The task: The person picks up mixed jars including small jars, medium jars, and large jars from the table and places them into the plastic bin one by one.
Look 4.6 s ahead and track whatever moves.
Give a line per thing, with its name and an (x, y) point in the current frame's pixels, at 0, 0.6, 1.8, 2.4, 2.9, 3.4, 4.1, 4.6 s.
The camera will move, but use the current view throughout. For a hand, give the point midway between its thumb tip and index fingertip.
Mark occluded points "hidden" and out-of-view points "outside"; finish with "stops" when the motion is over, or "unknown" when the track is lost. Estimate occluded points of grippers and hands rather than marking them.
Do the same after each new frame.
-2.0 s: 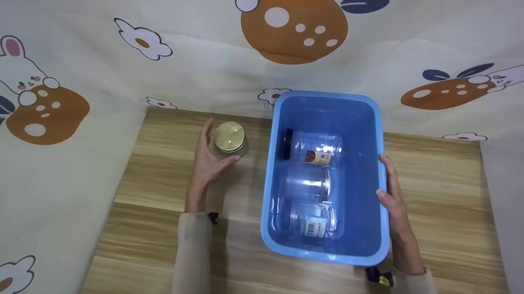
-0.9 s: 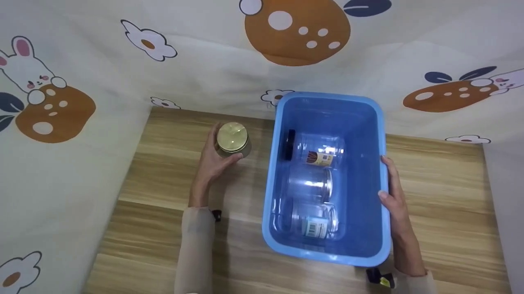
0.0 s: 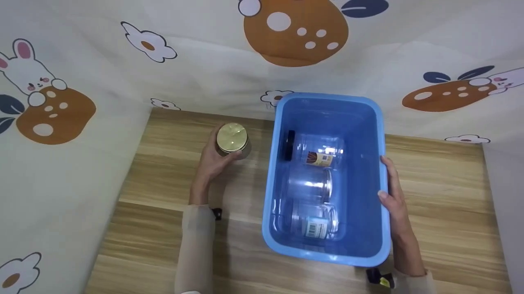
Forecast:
clear jar with gold lid: (232, 141) (230, 141) (227, 139) (230, 138) (232, 135) (240, 135) (247, 132) (256, 131)
left hand: (229, 141) (228, 139) (226, 137) (228, 134) (231, 131) (238, 132) (248, 129) (254, 127)

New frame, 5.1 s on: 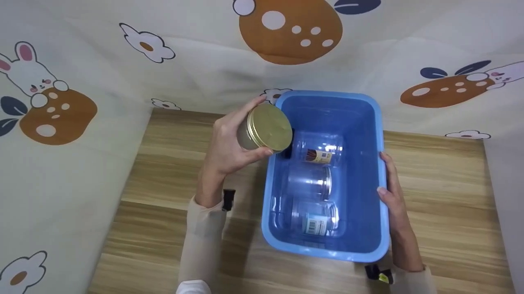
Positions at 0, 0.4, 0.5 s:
clear jar with gold lid: (264, 130) (276, 131) (279, 132)
left hand: (265, 126) (279, 129) (285, 131)

